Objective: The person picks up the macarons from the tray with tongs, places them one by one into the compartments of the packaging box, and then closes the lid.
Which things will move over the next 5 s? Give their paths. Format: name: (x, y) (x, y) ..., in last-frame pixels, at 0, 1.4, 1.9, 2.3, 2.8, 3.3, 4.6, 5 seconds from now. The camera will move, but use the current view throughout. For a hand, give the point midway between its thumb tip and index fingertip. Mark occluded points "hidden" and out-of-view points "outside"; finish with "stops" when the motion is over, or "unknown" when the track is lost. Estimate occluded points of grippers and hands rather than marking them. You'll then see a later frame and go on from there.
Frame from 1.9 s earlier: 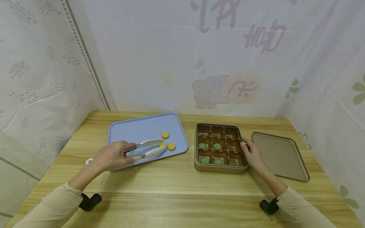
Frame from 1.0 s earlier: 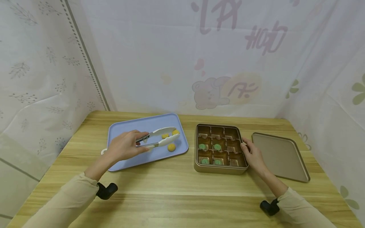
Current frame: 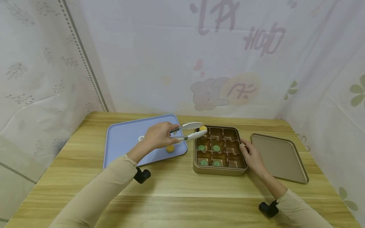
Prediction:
metal tongs with white tips: (177, 134) (179, 136) (154, 145) (140, 153) (140, 154) (141, 152) (141, 147) (154, 140)
yellow macaron: (171, 149) (171, 149) (171, 149) (171, 149) (171, 149) (171, 148) (172, 140) (185, 132)
left hand: (175, 134) (176, 137) (152, 147) (140, 152) (139, 154) (140, 153) (141, 148) (153, 140)

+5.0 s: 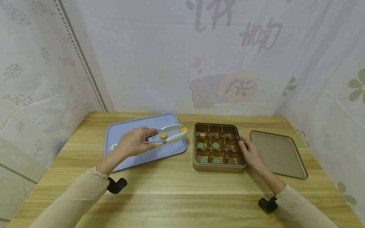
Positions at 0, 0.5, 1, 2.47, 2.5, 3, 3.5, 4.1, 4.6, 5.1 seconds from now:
metal tongs with white tips: (153, 139) (176, 132) (188, 133) (192, 135) (192, 135) (179, 137) (153, 141) (136, 147) stops
yellow macaron: (184, 130) (204, 127) (214, 129) hidden hidden (215, 135) stops
left hand: (152, 139) (174, 133) (187, 134) (190, 137) (190, 137) (177, 138) (152, 141) (135, 145) stops

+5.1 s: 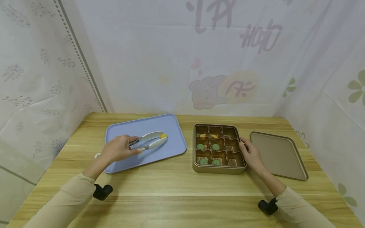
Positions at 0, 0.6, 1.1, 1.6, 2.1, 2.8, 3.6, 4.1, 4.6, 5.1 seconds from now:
metal tongs with white tips: (135, 146) (135, 146) (136, 145) (144, 139) (164, 133) (196, 133) (207, 136) (207, 137) (206, 139) (183, 136)
yellow macaron: (163, 136) (163, 136) (165, 134) (173, 127) (195, 124) (224, 127) (231, 132) (231, 134) (226, 136) (226, 136)
left hand: (134, 145) (134, 146) (135, 144) (143, 138) (163, 133) (195, 134) (206, 137) (206, 139) (205, 139) (183, 135)

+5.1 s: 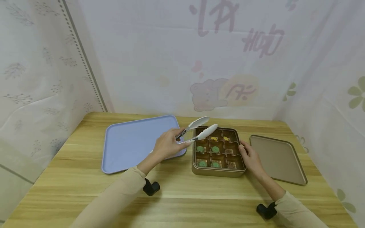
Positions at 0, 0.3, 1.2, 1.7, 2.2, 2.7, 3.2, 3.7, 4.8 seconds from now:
metal tongs with white tips: (184, 137) (157, 138) (80, 153) (74, 161) (73, 161) (71, 162) (74, 160) stops
left hand: (184, 136) (156, 134) (81, 149) (73, 157) (72, 156) (69, 156) (104, 139) (210, 149) (256, 161)
right hand: (236, 144) (237, 143) (237, 143) (237, 143) (237, 143) (237, 143) (244, 142) (282, 149) (300, 163)

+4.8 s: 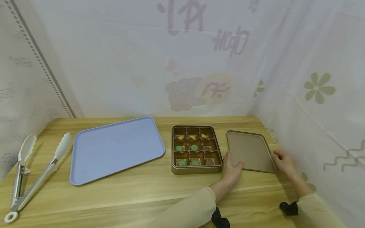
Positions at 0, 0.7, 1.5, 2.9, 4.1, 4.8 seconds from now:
square gold tin lid: (250, 151) (250, 151) (257, 151) (224, 138) (197, 141) (196, 144)
left hand: (232, 155) (233, 154) (238, 156) (188, 136) (170, 139) (170, 141)
right hand: (271, 154) (270, 156) (279, 152) (242, 132) (215, 140) (213, 142)

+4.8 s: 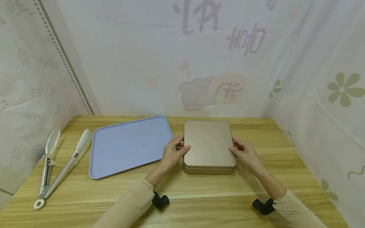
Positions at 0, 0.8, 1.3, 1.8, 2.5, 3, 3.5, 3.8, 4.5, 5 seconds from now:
left hand: (182, 140) (182, 141) (182, 141) (182, 141) (182, 141) (182, 141) (182, 141) (182, 140) (181, 132) (182, 132)

